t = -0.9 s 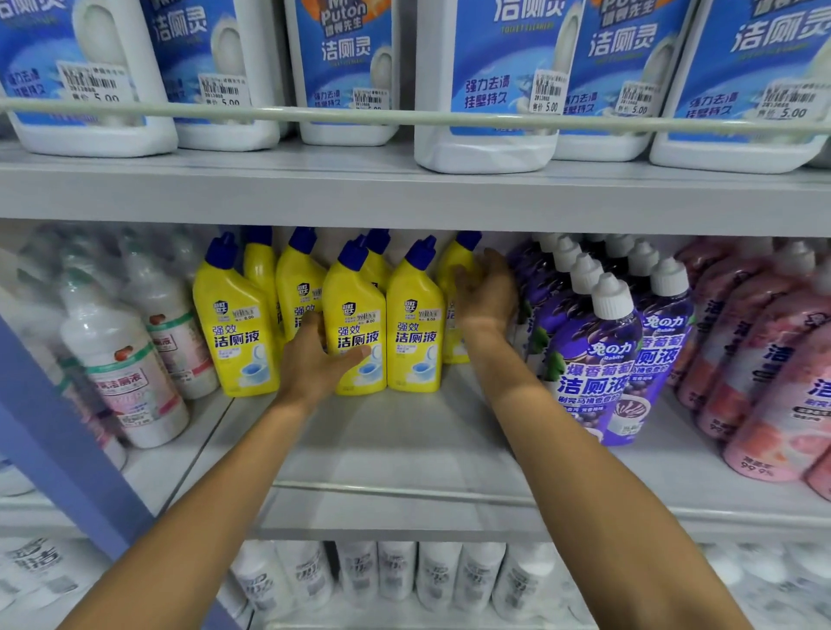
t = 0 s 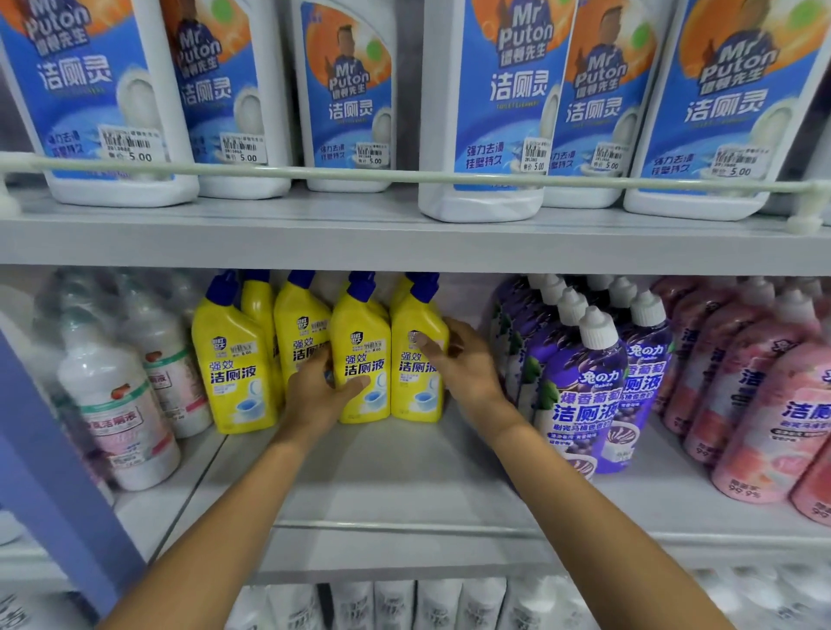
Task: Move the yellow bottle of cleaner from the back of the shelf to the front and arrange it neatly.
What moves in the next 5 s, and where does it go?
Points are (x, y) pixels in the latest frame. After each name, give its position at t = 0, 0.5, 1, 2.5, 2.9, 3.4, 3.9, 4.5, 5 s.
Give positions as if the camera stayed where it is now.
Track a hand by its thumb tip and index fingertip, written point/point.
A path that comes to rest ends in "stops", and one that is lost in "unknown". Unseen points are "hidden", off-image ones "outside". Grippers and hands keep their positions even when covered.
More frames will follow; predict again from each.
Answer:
yellow cleaner bottle with blue cap: (258, 312) (258, 312) (258, 312) (258, 312) (258, 312) (277, 351) (341, 398) (371, 379) (358, 379)
yellow cleaner bottle with blue cap: (234, 361) (234, 361) (234, 361) (367, 369) (378, 320) stops
yellow cleaner bottle with blue cap: (303, 330) (303, 330) (303, 330) (426, 364) (430, 364) (429, 362) (429, 363) (428, 362) (421, 364)
yellow cleaner bottle with blue cap: (419, 355) (418, 350) (413, 333) hidden hidden hidden hidden hidden hidden
left hand: (367, 380)/(350, 359) (368, 379)/(357, 364) (235, 341)/(192, 318) (366, 359)/(347, 329) (347, 349)/(324, 333) (275, 347)/(266, 339) (317, 403)/(316, 380) (366, 398)/(343, 375) (353, 401)/(335, 376)
right hand: (419, 343)/(432, 335) (423, 356)/(433, 340) (356, 358)/(366, 325) (417, 338)/(438, 314) (424, 349)/(441, 327) (424, 348)/(439, 327) (425, 352)/(442, 328) (434, 364)/(443, 345) (429, 368)/(437, 351)

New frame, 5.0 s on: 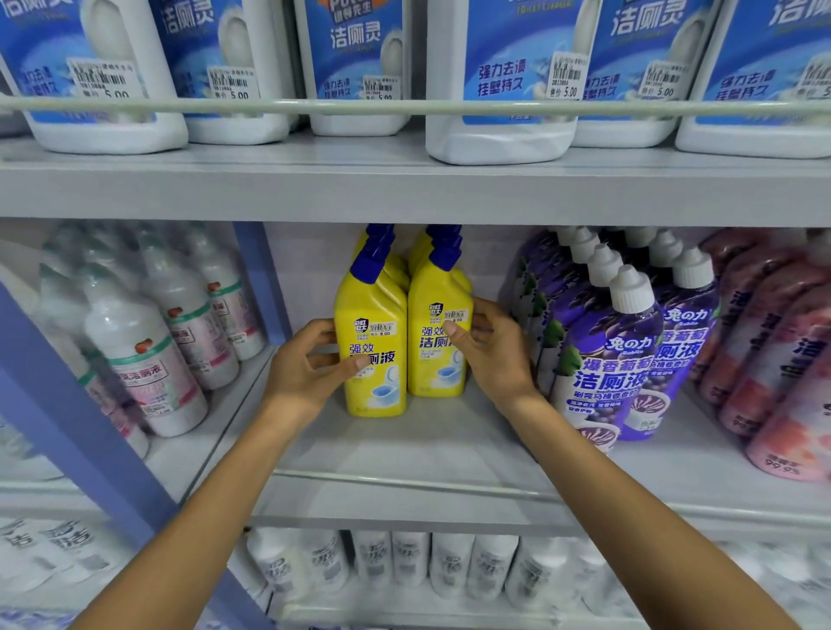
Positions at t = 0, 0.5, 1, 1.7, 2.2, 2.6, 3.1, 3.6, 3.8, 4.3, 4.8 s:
yellow cleaner bottle with blue cap: (371, 338) (372, 336) (370, 342) (370, 342) (370, 342) (370, 342) (370, 342) (370, 342) (370, 341) (355, 342) (351, 340)
yellow cleaner bottle with blue cap: (439, 323) (438, 321) (435, 323) (433, 325) (433, 325) (433, 325) (433, 325) (433, 325) (432, 325) (423, 324) (408, 328)
left hand: (367, 359)/(351, 334) (343, 285)/(341, 278) (369, 371)/(349, 335) (386, 221)/(384, 223) (375, 223)/(372, 226) (377, 215)/(372, 227) (373, 220)/(366, 229) (354, 307)/(341, 299) (381, 346)/(350, 314) (361, 347)/(335, 313) (339, 385)/(317, 332)
right hand: (447, 328)/(457, 310) (476, 263)/(478, 263) (443, 307)/(457, 289) (444, 224)/(451, 251) (432, 223)/(438, 244) (446, 209)/(452, 230) (439, 211)/(448, 234) (461, 286)/(460, 280) (442, 303)/(455, 288) (435, 305)/(452, 293) (446, 358)/(443, 339)

